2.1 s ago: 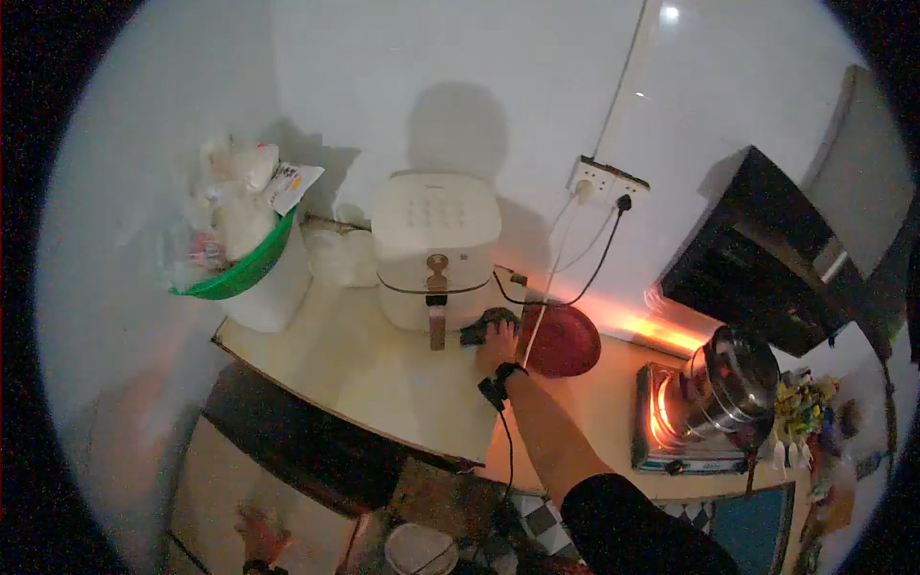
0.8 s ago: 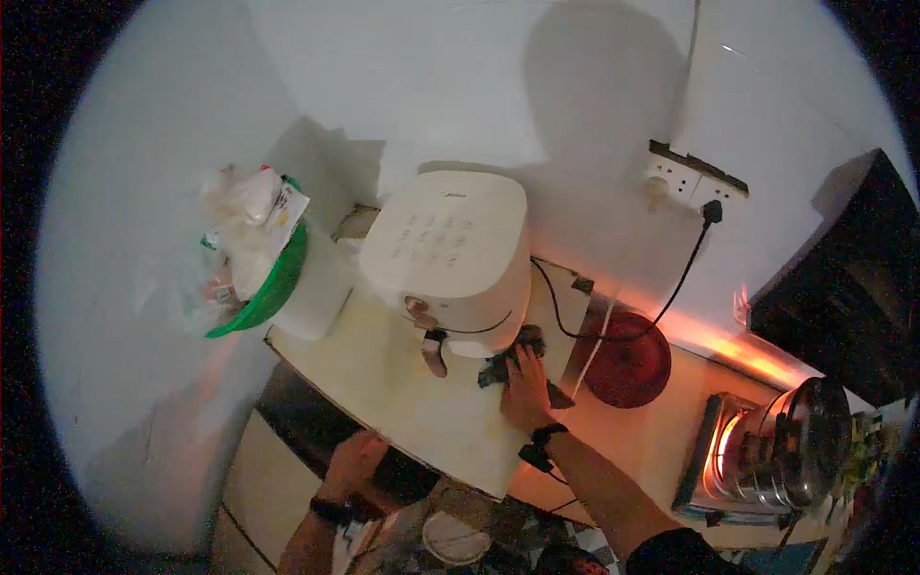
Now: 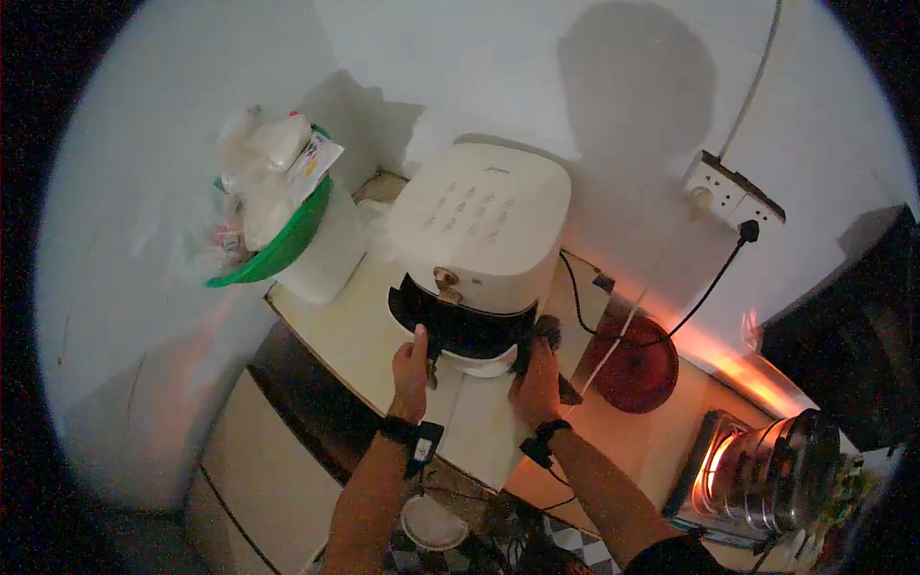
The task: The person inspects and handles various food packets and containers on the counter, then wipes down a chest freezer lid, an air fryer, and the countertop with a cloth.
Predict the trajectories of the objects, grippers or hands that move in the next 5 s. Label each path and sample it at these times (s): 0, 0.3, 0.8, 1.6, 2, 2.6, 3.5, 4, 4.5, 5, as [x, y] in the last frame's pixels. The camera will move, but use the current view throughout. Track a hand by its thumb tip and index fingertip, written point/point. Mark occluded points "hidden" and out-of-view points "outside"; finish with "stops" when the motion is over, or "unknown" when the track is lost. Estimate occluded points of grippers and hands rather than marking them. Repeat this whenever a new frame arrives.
dark grey cleaning cloth: [545, 345] [538, 346] [539, 353] [555, 350] [528, 373] [543, 465] [483, 433] [478, 435] [588, 306] [580, 225]
white air fryer: [479, 244] [479, 244] [479, 244] [499, 232] [492, 234] [487, 243] [488, 235] [488, 235] [488, 235] [482, 247]
air fryer drawer with copper handle: [448, 336] [436, 354] [458, 319] [487, 341] [487, 341] [487, 341] [449, 316] [490, 433] stops
left hand: [422, 328]/[426, 355] [400, 364]/[407, 380] [422, 319]/[427, 333] [530, 280]/[518, 235] [514, 301]/[510, 257] [505, 294]/[502, 254] [431, 326]/[432, 321] [413, 278]/[399, 261] [402, 217]/[392, 214] [418, 290]/[409, 289]
right hand: [518, 375]/[531, 340] [520, 378]/[536, 342] [534, 374]/[551, 338] [546, 374]/[553, 344] [559, 330]/[566, 314] [561, 448]/[547, 435] [470, 462]/[473, 434] [469, 461]/[473, 433] [607, 299]/[599, 282] [551, 239]/[549, 220]

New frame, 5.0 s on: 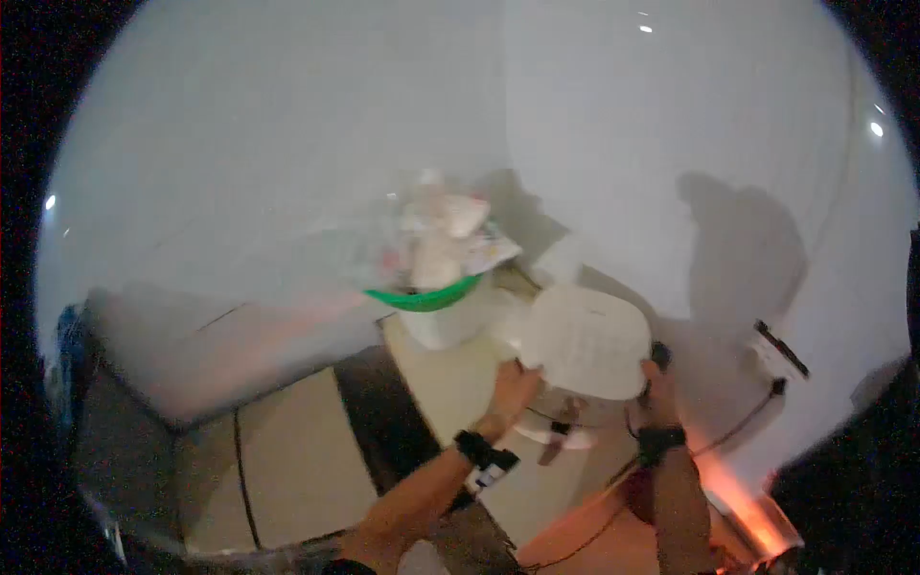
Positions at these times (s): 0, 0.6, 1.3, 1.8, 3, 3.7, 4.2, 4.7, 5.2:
dark grey cleaning cloth: [658, 358] [627, 387] [565, 370] [580, 325] [557, 454] [551, 381] [544, 371] [546, 390] [615, 392]
white air fryer: [582, 355] [566, 391] [583, 392] [569, 384] [569, 402] [577, 387] [582, 382] [582, 377] [589, 381]
left hand: [532, 369]/[521, 366] [517, 432]/[508, 416] [545, 422]/[516, 397] [549, 428]/[513, 398] [519, 437]/[508, 414] [545, 380]/[519, 358] [534, 367]/[512, 347] [537, 386]/[532, 355] [615, 409]/[631, 376]
right hand: [635, 364]/[637, 350] [622, 397]/[632, 382] [544, 406]/[538, 369] [577, 339]/[580, 318] [580, 439]/[566, 418] [623, 386]/[645, 366] [608, 409]/[627, 407] [617, 414]/[621, 402] [588, 451]/[597, 426]

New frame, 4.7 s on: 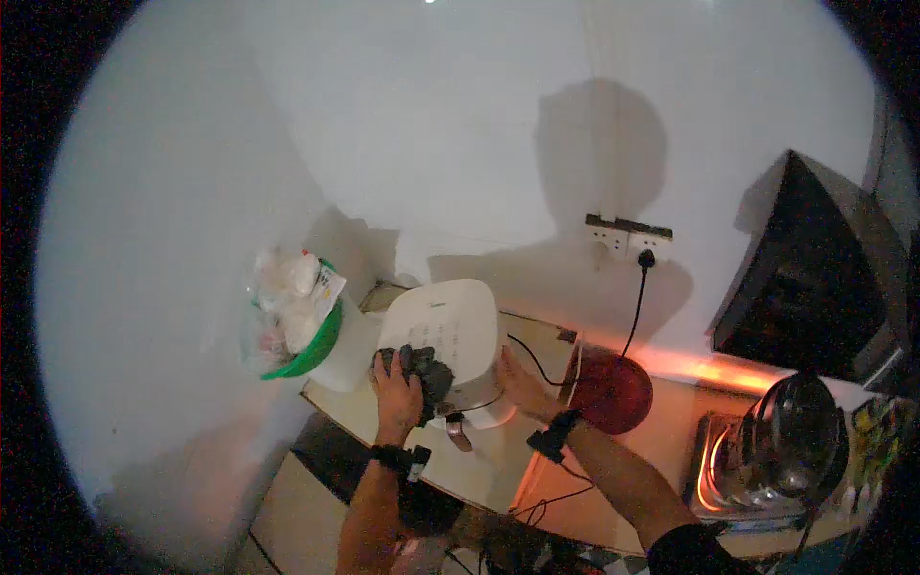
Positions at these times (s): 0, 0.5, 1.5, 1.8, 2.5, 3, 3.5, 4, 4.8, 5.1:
dark grey cleaning cloth: [417, 377] [468, 347] [508, 327] [497, 356] [494, 406] [484, 396] [504, 446] [519, 484] [365, 438] [429, 415]
white air fryer: [446, 348] [452, 348] [452, 353] [445, 353] [446, 355] [445, 351] [416, 379] [424, 410] [401, 388] [414, 374]
left hand: [415, 376]/[397, 352] [496, 359]/[491, 322] [403, 368]/[380, 350] [406, 376]/[380, 356] [420, 390]/[375, 370] [443, 380]/[388, 365] [454, 384]/[417, 377] [447, 389]/[427, 382] [376, 448]/[362, 439] [444, 446]/[441, 432]
right hand: [498, 363]/[505, 349] [499, 409]/[496, 382] [501, 342]/[515, 315] [496, 378]/[506, 359] [470, 415]/[504, 393] [469, 412]/[487, 389] [524, 448]/[526, 435] [528, 470]/[530, 457] [417, 385]/[416, 355] [424, 384]/[417, 357]

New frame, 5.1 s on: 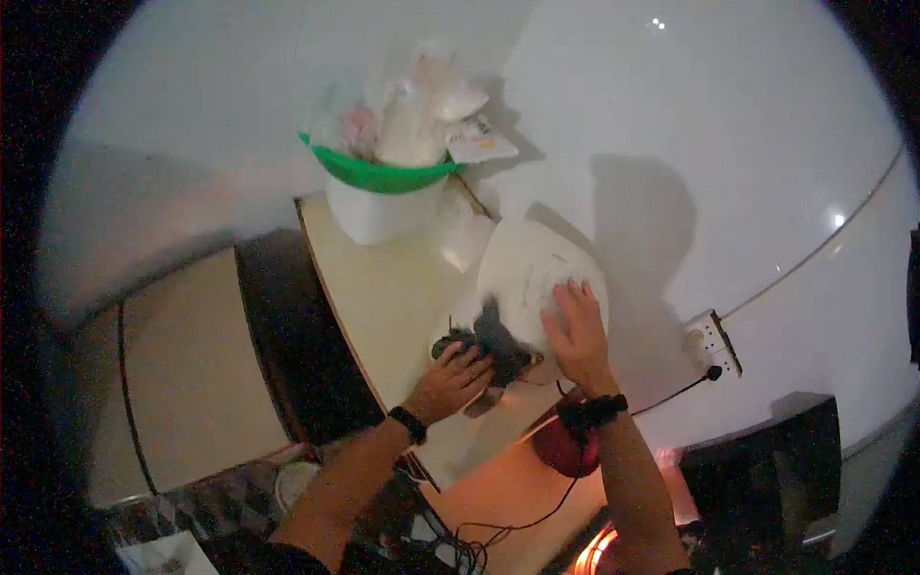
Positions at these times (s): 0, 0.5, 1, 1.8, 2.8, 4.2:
dark grey cleaning cloth: [486, 345] [437, 343] [433, 328] [449, 448] [532, 478] [467, 453]
white air fryer: [529, 299] [533, 306] [542, 311] [529, 394] stops
left hand: [473, 386]/[487, 372] [432, 373]/[437, 354] [433, 315]/[429, 319] [416, 421]/[433, 422] [363, 408]/[359, 403] [346, 408]/[344, 407]
right hand: [544, 320]/[560, 290] [537, 320]/[559, 289] [531, 330]/[564, 299] [460, 471]/[500, 424] [515, 485]/[543, 464] [445, 459]/[476, 450]

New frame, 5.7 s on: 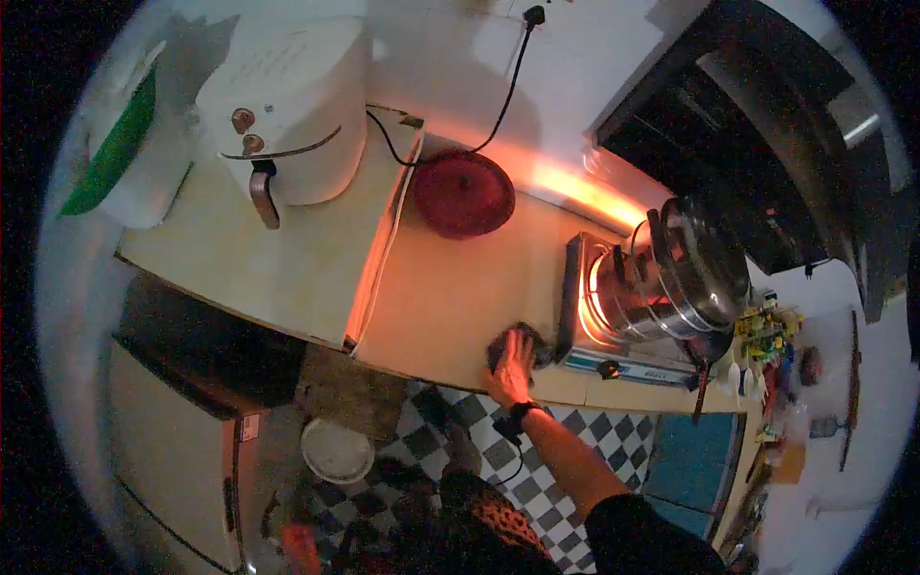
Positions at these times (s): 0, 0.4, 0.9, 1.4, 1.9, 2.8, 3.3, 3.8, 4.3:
dark grey cleaning cloth: [517, 348] [540, 231] [520, 255] [412, 306] [504, 382] [629, 400] [653, 528] [683, 518] [697, 504]
left hand: [306, 525]/[297, 510] [359, 556]/[356, 549] [372, 549]/[371, 538] [422, 572]/[411, 566] outside [435, 573]/[442, 570] [473, 490]/[464, 489] [605, 372]/[603, 380] [601, 365]/[606, 368]
right hand: [491, 362]/[514, 330] [517, 225]/[535, 210] [498, 254]/[519, 235] [395, 336]/[391, 298] [499, 409]/[489, 380] [625, 418]/[623, 398] [660, 513]/[656, 514] [686, 510]/[685, 508] [699, 497]/[696, 496]

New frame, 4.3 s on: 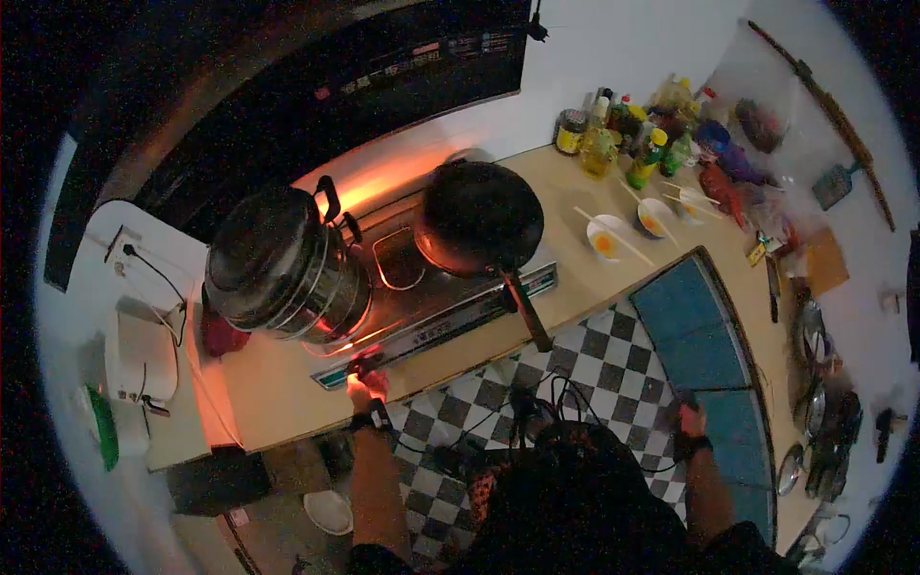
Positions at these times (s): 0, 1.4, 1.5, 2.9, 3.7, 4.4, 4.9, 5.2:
dark grey cleaning cloth: [684, 417] [566, 300] [574, 298] [698, 234] [716, 276] [696, 282] [764, 367] [744, 476]
left hand: [356, 366]/[365, 365] [423, 528]/[429, 533] [427, 534]/[433, 538] [537, 449]/[548, 450] [581, 429]/[580, 433] [585, 393]/[584, 401] [578, 362]/[577, 371] [589, 362]/[589, 373]
right hand: [680, 407]/[681, 404] [566, 331]/[556, 305] [577, 330]/[566, 309] [699, 248]/[702, 229] [720, 289]/[719, 271] [703, 299]/[697, 278] [756, 378]/[761, 363] [745, 470]/[747, 474]

